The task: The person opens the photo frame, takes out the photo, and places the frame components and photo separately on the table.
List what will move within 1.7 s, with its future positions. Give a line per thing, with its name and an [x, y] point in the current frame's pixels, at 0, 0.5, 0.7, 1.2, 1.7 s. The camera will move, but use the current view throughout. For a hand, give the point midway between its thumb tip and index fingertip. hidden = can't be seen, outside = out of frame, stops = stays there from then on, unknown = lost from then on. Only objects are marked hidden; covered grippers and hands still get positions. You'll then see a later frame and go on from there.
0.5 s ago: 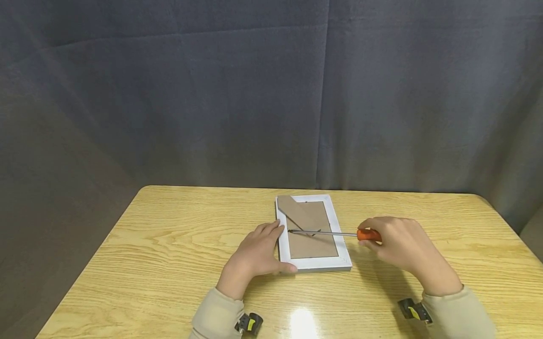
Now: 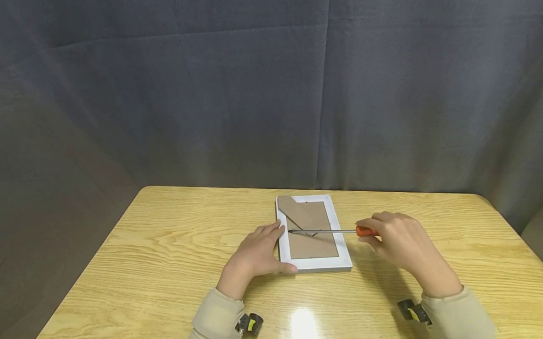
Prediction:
orange-handled screwdriver: [359, 231] [356, 229] [354, 228] [349, 226] [325, 217]
right hand: [355, 229] [355, 226] [354, 224] [353, 222] [343, 213]

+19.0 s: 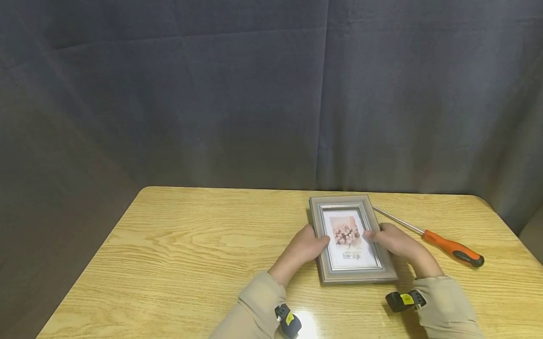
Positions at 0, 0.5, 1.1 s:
silver photo frame: [350, 239] [351, 240] [336, 239]
left hand: [323, 228] [324, 229] [312, 226]

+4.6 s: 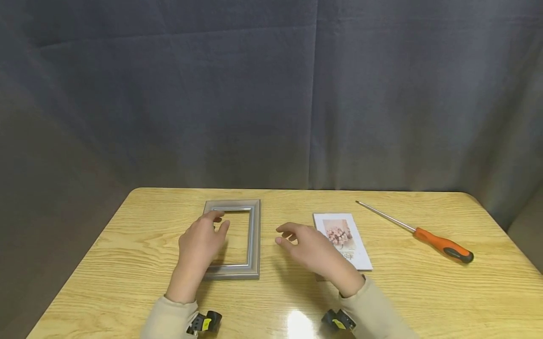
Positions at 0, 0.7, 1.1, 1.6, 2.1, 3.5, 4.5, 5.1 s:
flower photo: [342, 238] [342, 238] [342, 238] [341, 240] [348, 238] [344, 233] [338, 235] [349, 213]
left hand: [231, 216] [245, 222] [248, 224] stops
right hand: [277, 231] [328, 234] [350, 237] [357, 242] [369, 242] [339, 261] [333, 230] [371, 197]

